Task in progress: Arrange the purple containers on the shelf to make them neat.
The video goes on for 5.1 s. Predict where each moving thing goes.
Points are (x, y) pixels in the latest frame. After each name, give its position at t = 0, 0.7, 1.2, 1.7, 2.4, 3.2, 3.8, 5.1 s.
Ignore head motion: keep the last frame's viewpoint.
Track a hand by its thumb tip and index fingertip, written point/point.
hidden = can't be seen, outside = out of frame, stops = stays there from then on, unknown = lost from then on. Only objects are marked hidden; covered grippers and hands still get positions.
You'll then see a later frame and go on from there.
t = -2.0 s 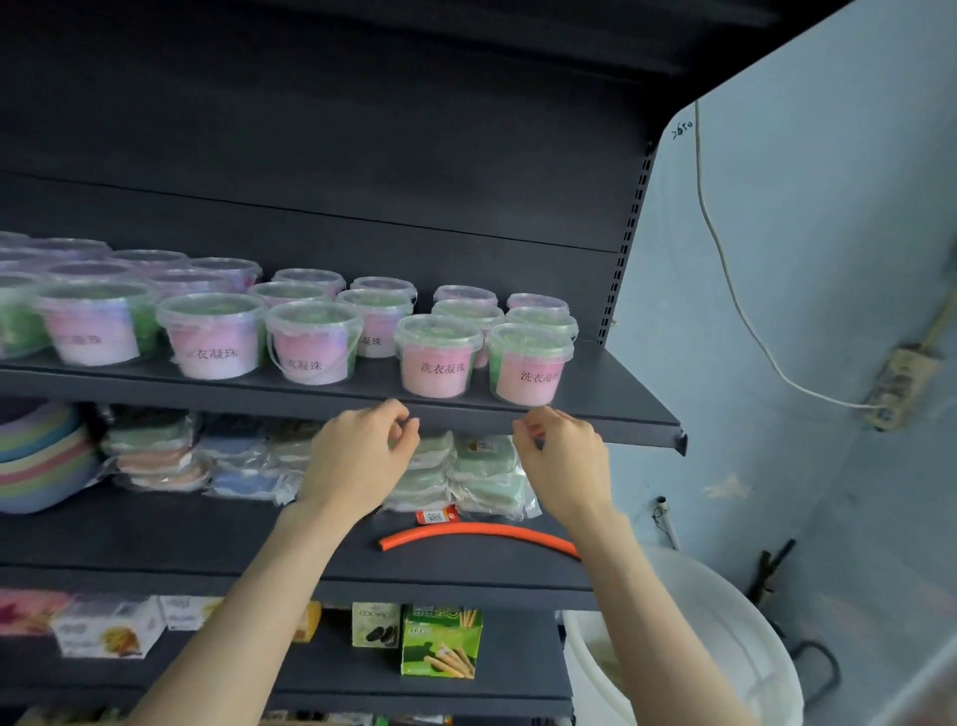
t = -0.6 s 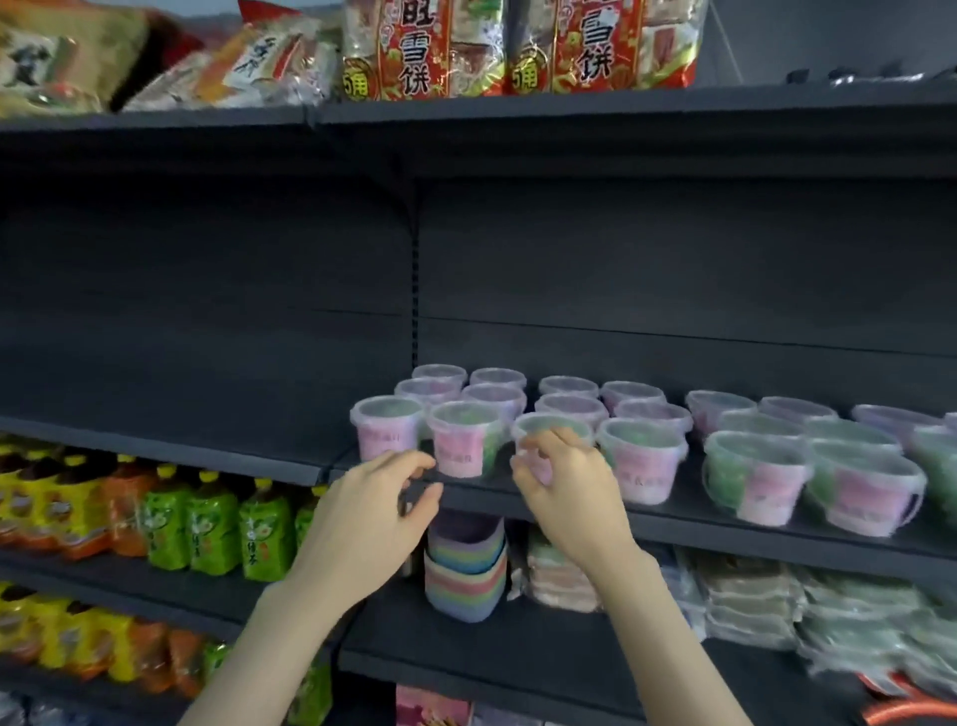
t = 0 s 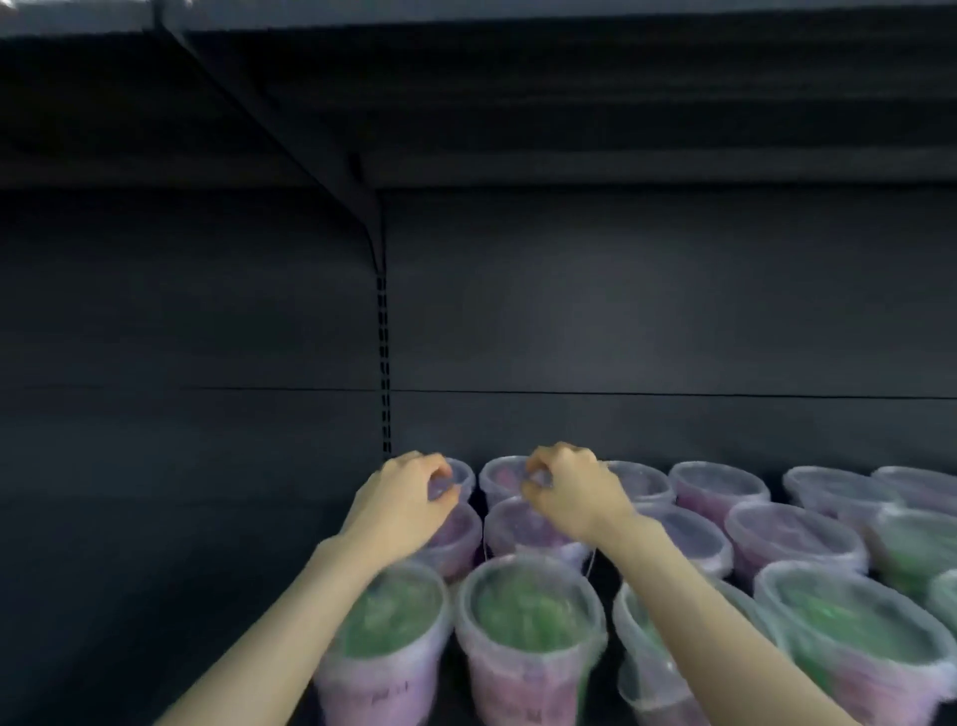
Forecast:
pink-labeled tub of green pods: (529, 641) (529, 641) (529, 641) (529, 641) (529, 641) (529, 641) (529, 641) (522, 668)
clear tub of purple pods: (511, 479) (521, 480) (525, 479) (525, 478) (533, 478) stops
left hand: (455, 477)/(451, 469) (476, 471)/(466, 459) (472, 476)/(464, 464) (464, 474)/(465, 485) (470, 481)/(470, 476) (455, 559)/(446, 557) (448, 540)/(427, 563) (433, 657)/(419, 620)
right hand: (528, 475)/(532, 467) (498, 479)/(516, 461) (504, 480)/(507, 468) (519, 484)/(507, 472) (499, 501)/(507, 472) (517, 561)/(522, 534) (536, 537)/(532, 546) (495, 703)/(509, 598)

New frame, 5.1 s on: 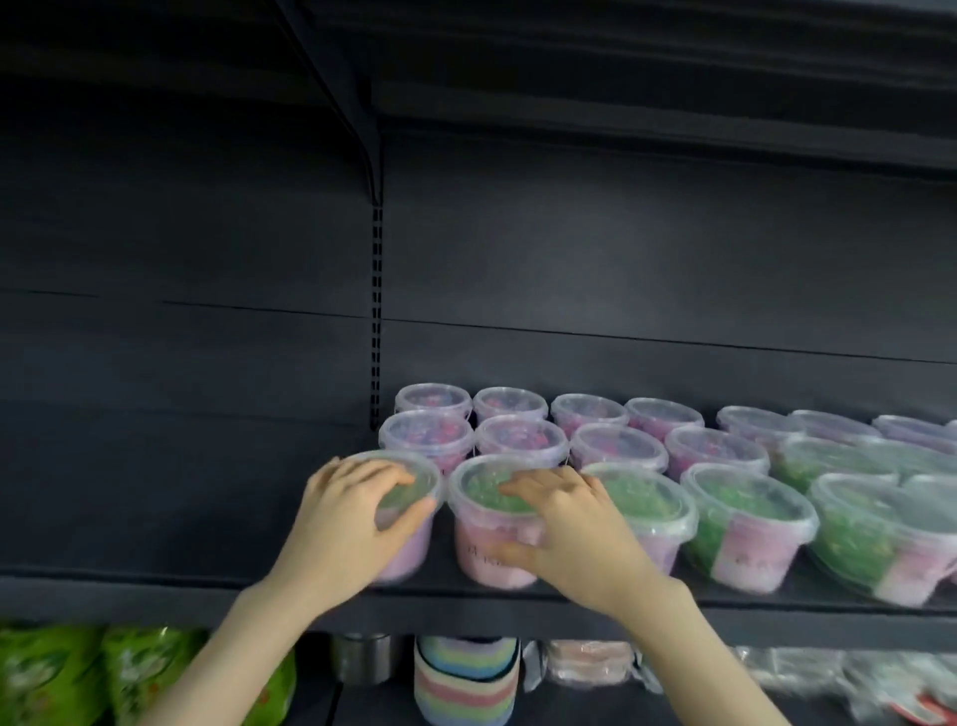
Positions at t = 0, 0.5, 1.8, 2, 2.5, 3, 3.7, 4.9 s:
pink-labeled tub of green pods: (392, 516) (410, 511) (411, 514) (412, 513) (409, 511) (413, 518) stops
pink-labeled tub of green pods: (499, 519) (525, 529) (536, 519) (536, 519) (532, 517) (543, 513) stops
left hand: (436, 497)/(416, 489) (456, 554)/(399, 462) (449, 573)/(360, 535) (446, 574)/(361, 542) (448, 575)/(358, 539) (406, 613)/(396, 634) (454, 440)/(445, 418) (452, 428)/(443, 417)
right hand: (480, 536)/(491, 472) (525, 553)/(538, 516) (493, 566)/(592, 521) (497, 570)/(584, 526) (496, 561)/(576, 542) (560, 598)/(566, 602) (499, 423)/(511, 418) (485, 432)/(503, 425)

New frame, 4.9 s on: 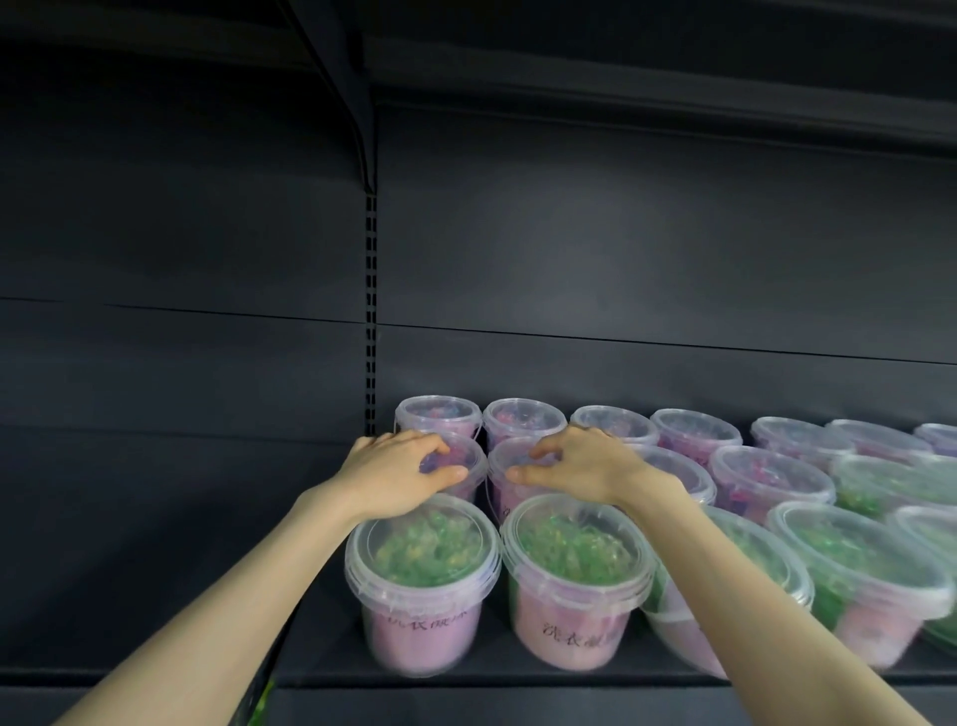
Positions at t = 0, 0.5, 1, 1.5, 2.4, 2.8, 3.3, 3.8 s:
left hand: (467, 460)/(453, 443) (463, 445)/(452, 443) (478, 407)/(421, 392) (483, 415)/(431, 380) (473, 408)/(440, 396) (446, 421)/(415, 433) (440, 411)/(410, 421) (439, 412)/(415, 418)
right hand: (506, 466)/(523, 452) (506, 461)/(524, 446) (493, 412)/(519, 417) (490, 423)/(521, 406) (492, 423)/(520, 411) (460, 417)/(460, 403) (458, 423)/(464, 422) (454, 421)/(470, 417)

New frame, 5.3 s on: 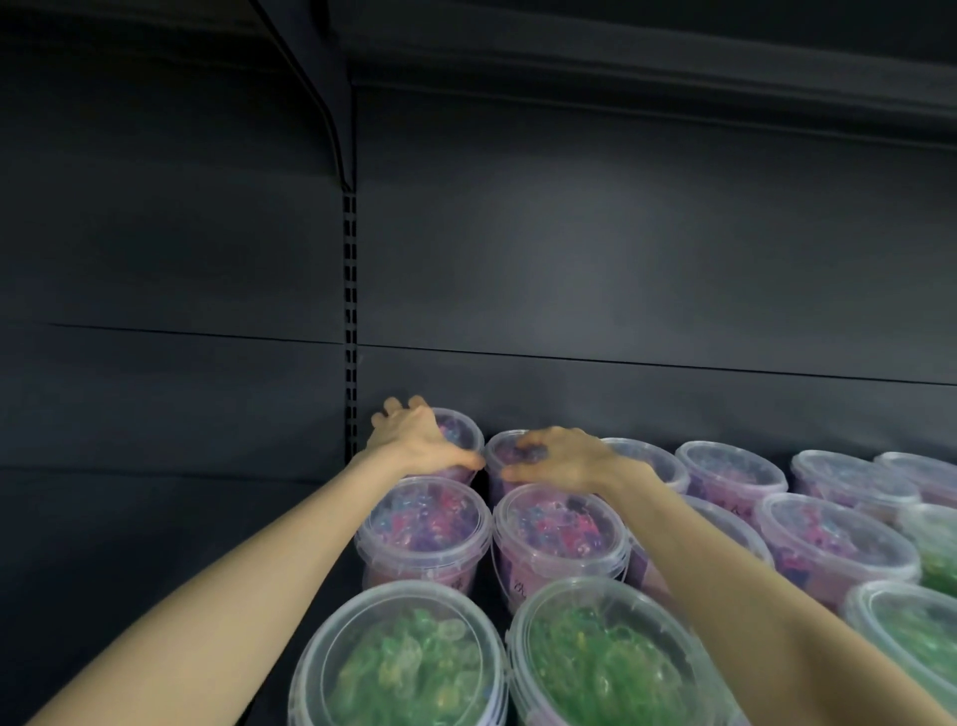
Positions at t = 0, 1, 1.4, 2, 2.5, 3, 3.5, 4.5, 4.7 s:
pink-labeled tub of green pods: (399, 660) (399, 660) (399, 660) (399, 660) (399, 660) (412, 680) (400, 665) outside outside
pink-labeled tub of green pods: (610, 657) (610, 657) (610, 657) (610, 657) (610, 657) (580, 695) (592, 687) (603, 722) (603, 722)
left hand: (485, 462)/(417, 404) (467, 457)/(452, 439) (464, 453)/(457, 449) (468, 560)/(464, 513) (457, 570)/(460, 550) outside/(456, 665) outside/(302, 713) outside outside
right hand: (497, 471)/(513, 438) (496, 460)/(503, 450) (505, 458)/(511, 441) (543, 557)/(527, 528) (551, 566)/(532, 534) outside/(560, 647) outside/(697, 722) outside outside

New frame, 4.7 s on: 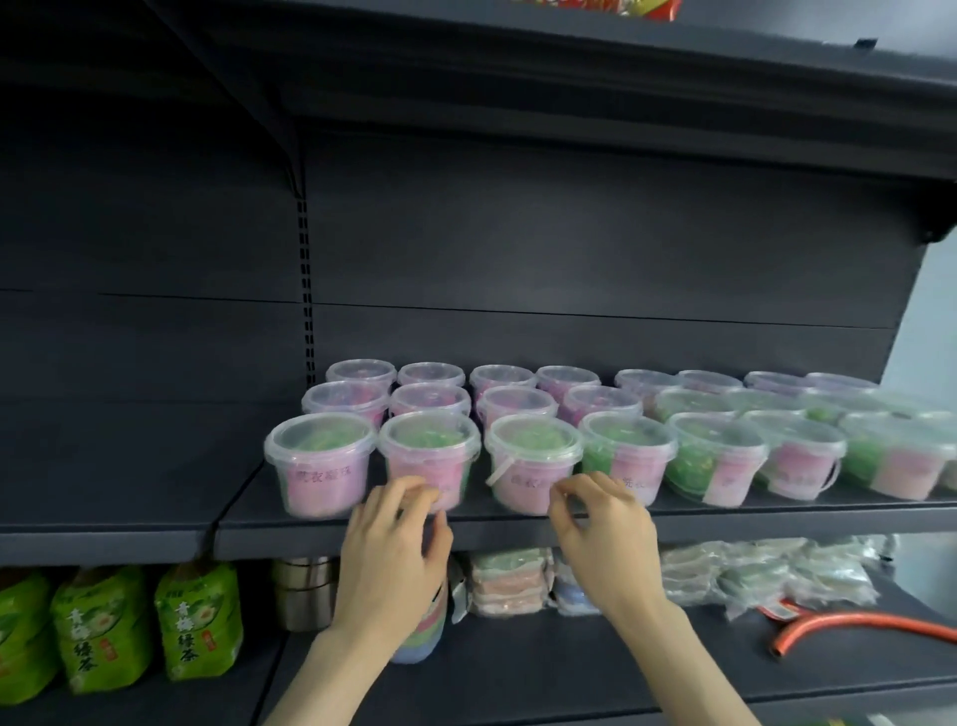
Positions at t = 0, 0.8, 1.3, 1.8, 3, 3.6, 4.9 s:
left hand: (438, 515)/(436, 505) (557, 486)/(529, 435) (561, 498)/(489, 474) (558, 495)/(489, 478) (552, 552)/(547, 553) (555, 387)/(535, 383) (544, 401)/(524, 391)
right hand: (557, 500)/(556, 505) (626, 477)/(621, 434) (603, 496)/(668, 453) (602, 499)/(659, 463) (662, 525)/(660, 532) (609, 381)/(605, 378) (575, 402)/(580, 392)

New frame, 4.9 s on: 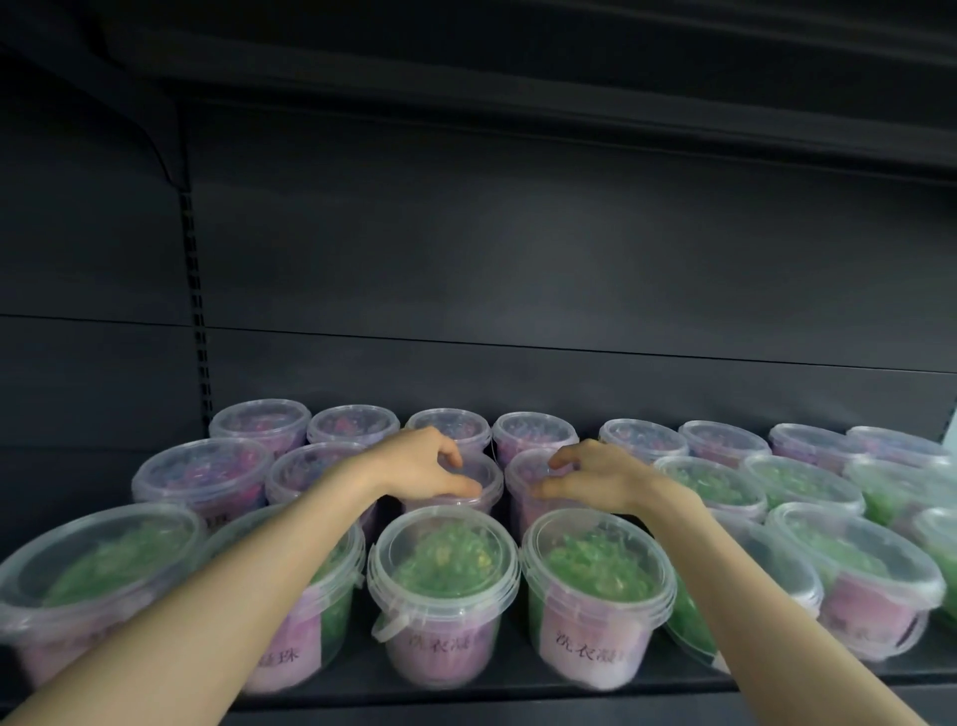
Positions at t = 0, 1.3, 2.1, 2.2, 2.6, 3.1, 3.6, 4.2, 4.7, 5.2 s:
clear tub of purple pods: (534, 436) (525, 433) (530, 434) (530, 433) (538, 408) (546, 407) (535, 434) stops
left hand: (483, 486)/(463, 461) (470, 427)/(453, 414) (476, 429)/(457, 417) (477, 429)/(458, 418) (480, 412)/(466, 399) (480, 423)/(467, 407) (476, 435)/(466, 420) (473, 438)/(465, 435) (474, 436)/(474, 423) (474, 430)/(475, 415)
right hand: (530, 485)/(543, 463) (513, 434)/(517, 423) (509, 435)/(527, 419) (502, 439)/(526, 418) (517, 389)/(546, 374) (519, 393)/(554, 370) (512, 438)/(534, 413) (511, 439)/(514, 421) (507, 439)/(514, 419) (504, 432)/(512, 416)

